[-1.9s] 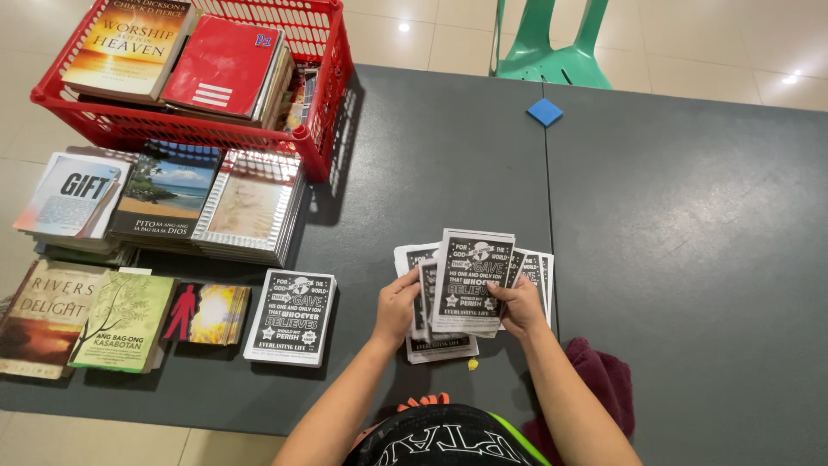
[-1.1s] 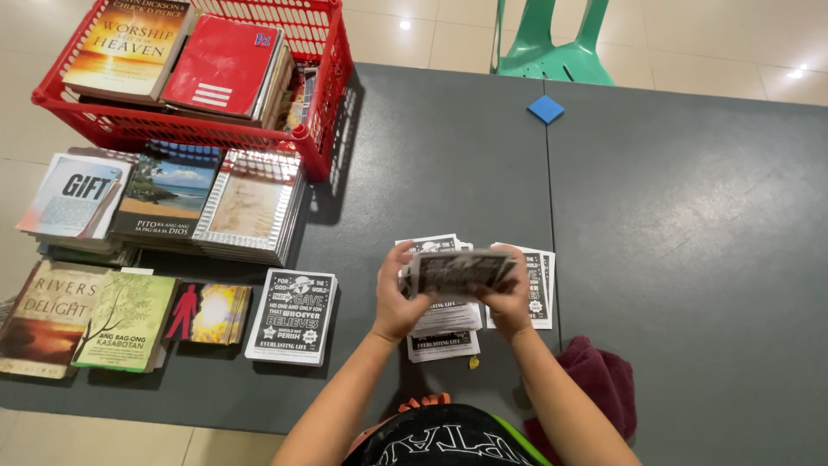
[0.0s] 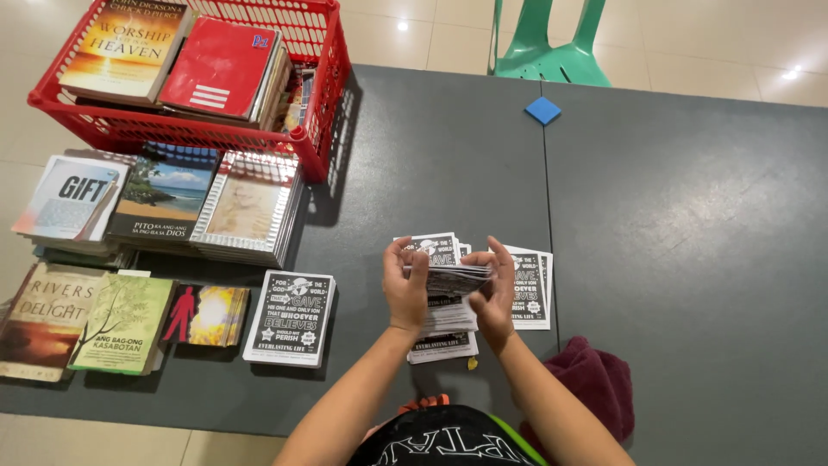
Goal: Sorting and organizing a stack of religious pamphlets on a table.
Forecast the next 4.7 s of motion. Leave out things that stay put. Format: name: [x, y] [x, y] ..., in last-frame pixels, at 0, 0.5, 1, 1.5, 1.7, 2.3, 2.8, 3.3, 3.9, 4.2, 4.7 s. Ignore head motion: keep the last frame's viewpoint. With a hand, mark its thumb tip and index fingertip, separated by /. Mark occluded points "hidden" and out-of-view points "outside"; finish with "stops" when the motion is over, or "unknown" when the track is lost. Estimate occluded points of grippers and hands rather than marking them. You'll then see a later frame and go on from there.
bunch of black-and-white pamphlets: [453, 277] [461, 268] [515, 281] [515, 285] [517, 284] hidden hidden hidden hidden hidden hidden
left hand: [424, 255]/[410, 241] [438, 278]/[435, 257] [479, 311]/[476, 294] [448, 296]/[446, 280] [422, 293]/[408, 271] [433, 299]/[410, 266] [407, 272]/[405, 253] [422, 279]/[422, 276] [408, 270]/[407, 266] [416, 274]/[413, 269] [406, 270]/[418, 269]
right hand: [472, 295]/[488, 239] [483, 276]/[487, 260] [537, 279]/[550, 261] [534, 287]/[544, 267] [490, 275]/[500, 262] [486, 289]/[484, 277] [479, 279]/[476, 271] [478, 279]/[476, 273] [483, 278]/[487, 265] [479, 279]/[478, 268] [477, 279]/[473, 271]

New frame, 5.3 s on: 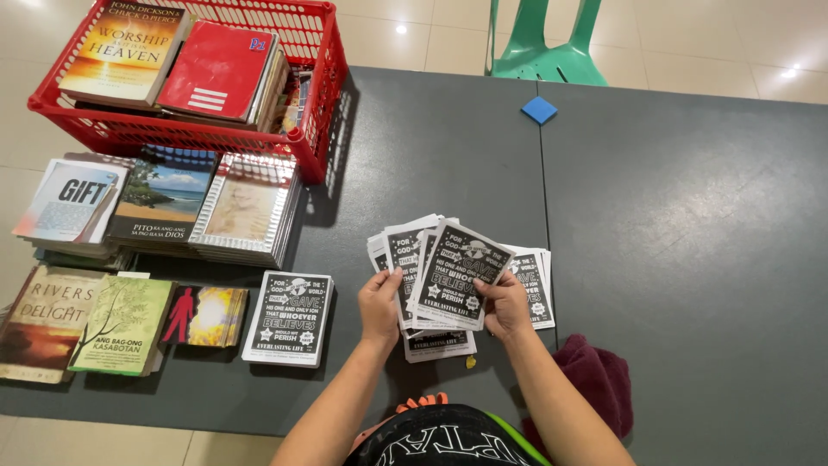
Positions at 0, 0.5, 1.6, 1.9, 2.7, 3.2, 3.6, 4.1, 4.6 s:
left hand: [397, 270]/[404, 272] [398, 273]/[407, 273] [416, 280]/[417, 272] [418, 278]/[412, 275] [405, 273]/[371, 248] [393, 272]/[376, 244] [413, 276]/[414, 276] [400, 273]/[411, 266] [393, 270]/[381, 251]

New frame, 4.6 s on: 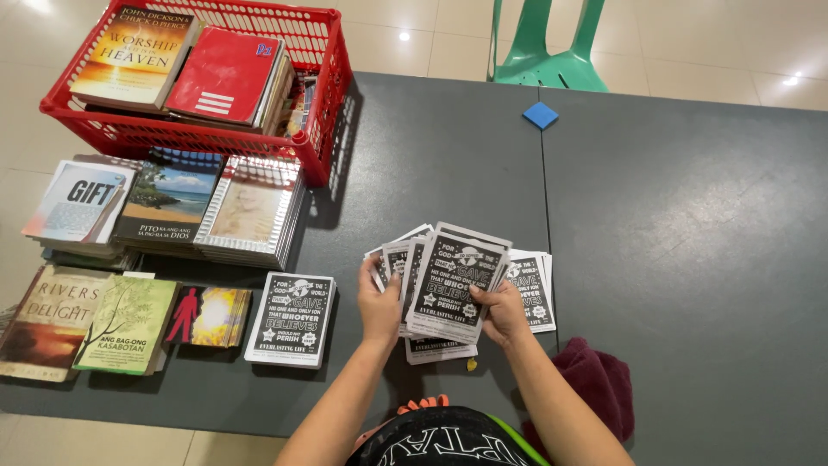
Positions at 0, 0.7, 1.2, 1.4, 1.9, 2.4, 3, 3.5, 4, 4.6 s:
bunch of black-and-white pamphlets: [454, 282] [454, 281] [455, 283] [455, 283] [457, 282] [460, 280] [451, 289] [453, 287] [459, 288] [468, 298]
left hand: [395, 272]/[384, 253] [412, 272]/[403, 280] [397, 269]/[402, 253] [415, 275]/[416, 274] [409, 275]/[414, 273] [398, 278]/[383, 250] [409, 269]/[402, 252] [410, 268]/[411, 264] [400, 260]/[406, 264] [387, 219]/[393, 216]

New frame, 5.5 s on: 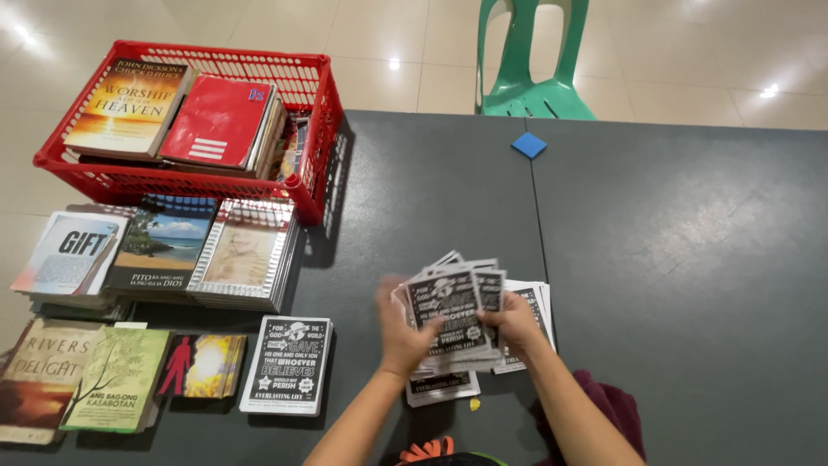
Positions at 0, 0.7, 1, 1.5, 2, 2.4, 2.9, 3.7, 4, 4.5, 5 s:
bunch of black-and-white pamphlets: [452, 313] [439, 289] [448, 291] [445, 313] [449, 304] [480, 284] [521, 310] hidden hidden hidden hidden
stack of black-and-white pamphlets: [527, 321] [527, 321] [527, 321] [527, 321] [527, 321] [527, 321] [527, 321] [535, 307] [542, 312] [555, 302] [314, 323]
left hand: [448, 326]/[432, 289] [428, 307]/[401, 269] [432, 298]/[402, 261] [417, 291]/[414, 292] [433, 303]/[409, 279] [452, 306]/[439, 274] [508, 316]/[478, 291] [508, 317]/[498, 272] [511, 325]/[513, 291] [514, 311]/[517, 295] [292, 318]/[282, 299]
right hand: [477, 313]/[476, 301] [452, 305]/[474, 268] [459, 315]/[480, 265] [457, 321]/[480, 275] [462, 327]/[491, 275] [493, 296]/[524, 263] [530, 316]/[563, 296] [538, 329]/[551, 312] [544, 337]/[547, 319] [557, 331]/[564, 318] [342, 333]/[339, 316]

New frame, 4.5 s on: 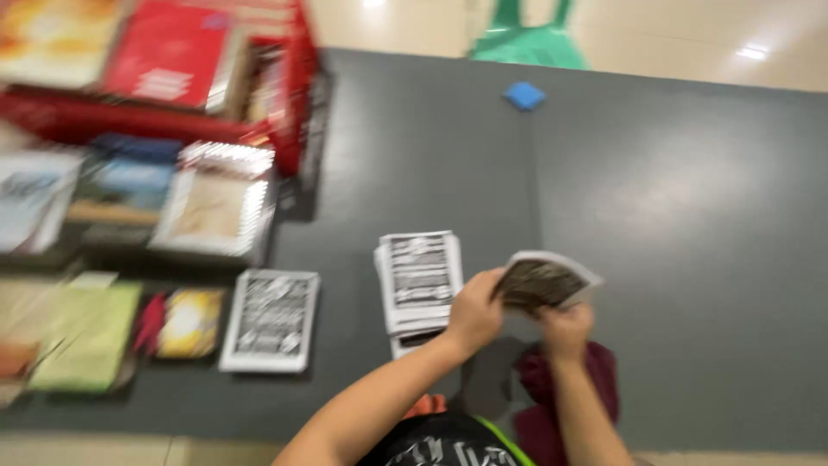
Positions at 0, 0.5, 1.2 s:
stack of black-and-white pamphlets: [543, 282] [285, 303] [266, 308]
left hand: [499, 289]/[503, 272] [266, 293]/[254, 274] [246, 307]/[237, 293]
right hand: [542, 306]/[551, 293] [319, 309]/[316, 292] [302, 317]/[309, 290]

